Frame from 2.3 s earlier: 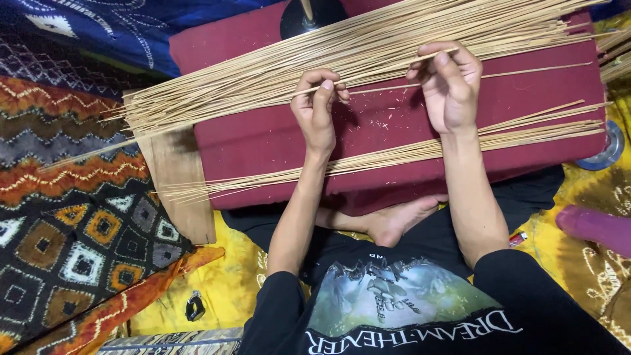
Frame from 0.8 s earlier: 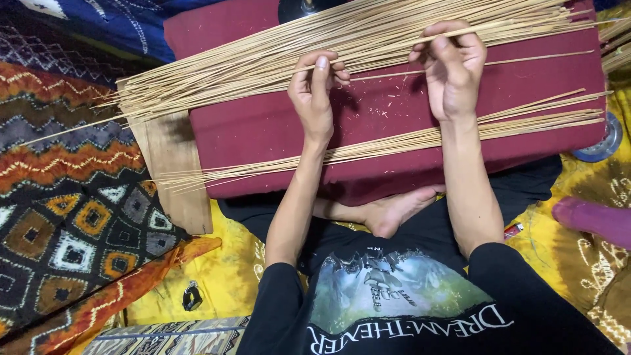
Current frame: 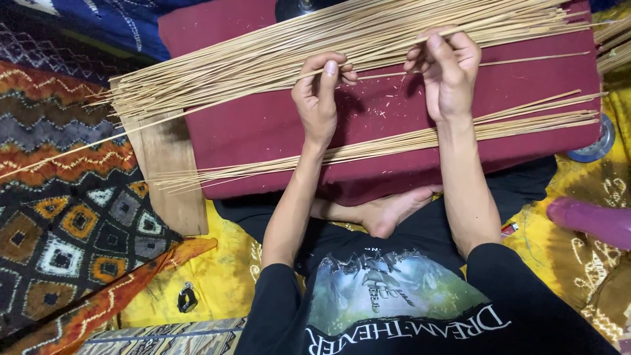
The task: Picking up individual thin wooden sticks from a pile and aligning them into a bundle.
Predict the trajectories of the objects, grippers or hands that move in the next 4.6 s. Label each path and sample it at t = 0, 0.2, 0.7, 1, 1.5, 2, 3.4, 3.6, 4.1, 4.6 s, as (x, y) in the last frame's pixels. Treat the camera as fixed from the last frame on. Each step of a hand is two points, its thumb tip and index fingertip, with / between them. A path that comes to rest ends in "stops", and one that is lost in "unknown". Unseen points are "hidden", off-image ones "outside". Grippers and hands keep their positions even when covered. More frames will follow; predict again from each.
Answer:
thin wooden stick: (246, 92) (252, 87) (306, 67) (335, 65) (351, 66) (356, 70) (358, 63) (357, 59) (356, 57) (350, 54)
left hand: (334, 66)/(342, 56) (335, 65)/(341, 55) (335, 63)/(341, 53) (342, 64)/(348, 55) (349, 69)/(353, 58) (350, 71)/(353, 63) (335, 68)/(338, 61) (303, 67)/(305, 60) (256, 74)/(271, 65) (315, 59)/(323, 54)
right hand: (431, 40)/(425, 36) (436, 38)/(431, 33) (420, 49)/(420, 39) (410, 53)/(411, 43) (401, 59)/(401, 49) (396, 63)/(395, 53) (417, 55)/(417, 47) (429, 48)/(430, 43) (440, 40)/(443, 35) (429, 41)/(430, 33)

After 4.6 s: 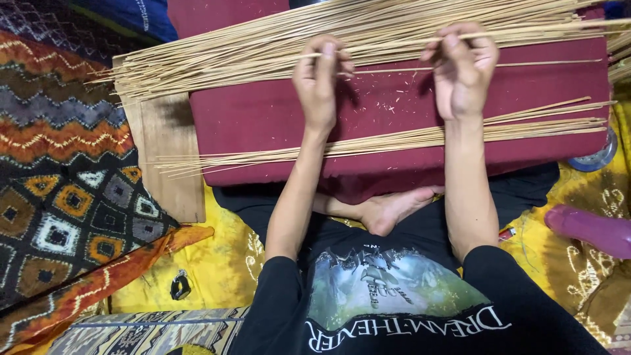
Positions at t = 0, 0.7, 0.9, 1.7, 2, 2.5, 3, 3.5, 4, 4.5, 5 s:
thin wooden stick: (367, 47) (366, 53) (362, 43) (301, 53) (284, 86) (279, 86) (268, 87) (274, 95) (271, 96) (286, 64) (314, 68)
left hand: (330, 50)/(340, 45) (345, 53)/(351, 50) (313, 49)/(322, 46) (315, 49)/(320, 46) (366, 61)/(367, 58) (371, 63)/(372, 61) (363, 58)/(363, 57) (378, 68)/(377, 60) (373, 66)/(371, 60) (352, 54)/(349, 46) (375, 64)/(372, 55)
right hand: (447, 39)/(450, 31) (442, 43)/(442, 36) (476, 29)/(475, 24) (497, 28)/(492, 24) (429, 51)/(429, 44) (424, 56)/(428, 55) (479, 33)/(474, 32) (420, 56)/(422, 48) (479, 32)/(474, 28) (492, 28)/(487, 25) (426, 54)/(427, 46)

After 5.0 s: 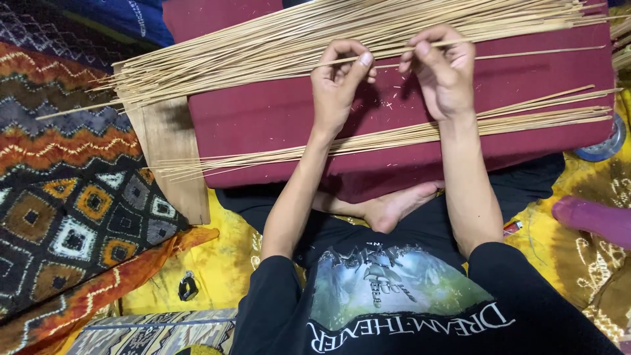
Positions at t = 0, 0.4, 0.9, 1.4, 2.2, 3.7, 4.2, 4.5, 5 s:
thin wooden stick: (308, 67) (315, 59) (286, 78) (276, 82) (286, 70) (316, 70) (295, 68) (289, 67) (275, 72)
left hand: (368, 60)/(365, 50) (352, 53)/(349, 44) (370, 60)/(367, 51) (368, 60)/(363, 49) (363, 59)/(360, 50) (368, 68)/(367, 59) (359, 64)/(357, 54) (355, 60)/(352, 52) (368, 65)/(373, 64)
right hand: (420, 47)/(421, 39) (499, 18)/(491, 15) (439, 37)/(437, 31) (463, 27)/(442, 31) (463, 30)/(454, 31) (453, 48)/(429, 47) (460, 37)/(452, 38) (454, 41)/(452, 33) (456, 40)/(456, 33)

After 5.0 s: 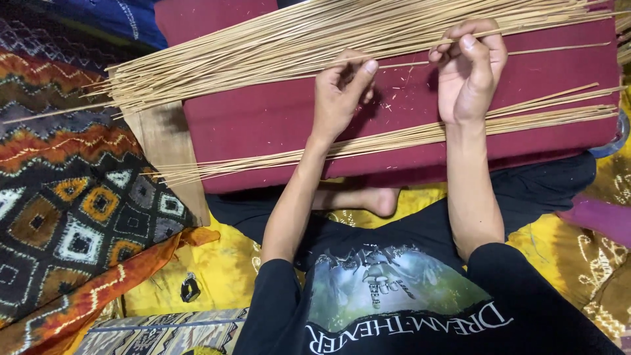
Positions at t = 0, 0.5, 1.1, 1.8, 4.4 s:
thin wooden stick: (276, 75) (272, 70) (271, 75) (277, 90) hidden
left hand: (372, 67)/(377, 65) (375, 68)/(378, 66) (373, 68)/(374, 63) (378, 74)/(380, 65) (232, 148)/(224, 142)
right hand: (464, 39)/(464, 32) (466, 42)/(464, 34) (461, 44)/(459, 35) (422, 65)/(427, 54) (554, 95)/(558, 81)

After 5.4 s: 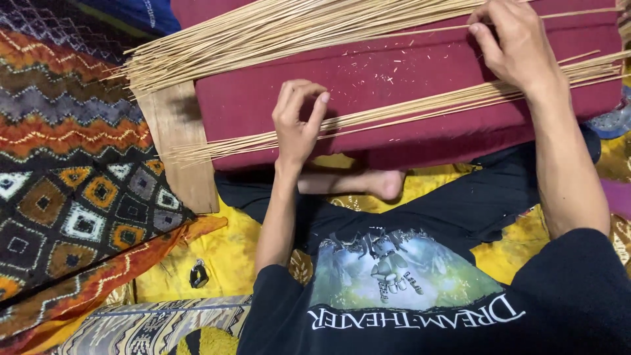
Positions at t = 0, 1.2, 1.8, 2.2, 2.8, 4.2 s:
thin wooden stick: (380, 35) (249, 78) (254, 72) (255, 72) (263, 69) (280, 84)
left hand: (327, 95)/(325, 92) (362, 61)/(361, 50) (353, 58)/(352, 48) (352, 59)/(353, 51) (344, 56)/(345, 47) (344, 76)/(348, 66)
right hand: (476, 26)/(475, 22) (427, 47)/(438, 31) (418, 47)/(422, 30) (419, 48)/(424, 33) (442, 36)/(445, 25) (462, 36)/(460, 33)

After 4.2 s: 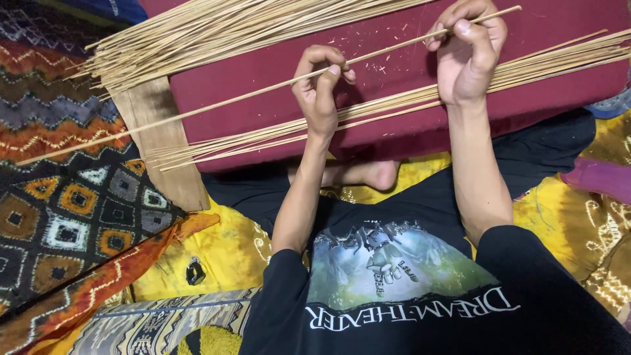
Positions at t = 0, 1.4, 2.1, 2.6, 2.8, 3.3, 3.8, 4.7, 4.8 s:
thin wooden stick: (268, 88) (305, 71) (318, 68) (316, 67) (300, 69) (314, 68) (301, 66) (317, 49) (327, 46)
left hand: (335, 70)/(339, 60) (338, 67)/(336, 59) (351, 65)/(348, 54) (352, 63)/(349, 50) (349, 61)/(346, 49) (356, 64)/(353, 51) (336, 60)/(335, 48) (316, 53)/(316, 40) (316, 53)/(316, 40)
right hand: (460, 24)/(457, 20) (446, 30)/(445, 25) (421, 41)/(423, 35) (426, 35)/(429, 27) (436, 30)/(438, 21) (417, 41)/(416, 32) (436, 25)/(438, 17) (422, 30)/(422, 20) (422, 29)/(422, 19)

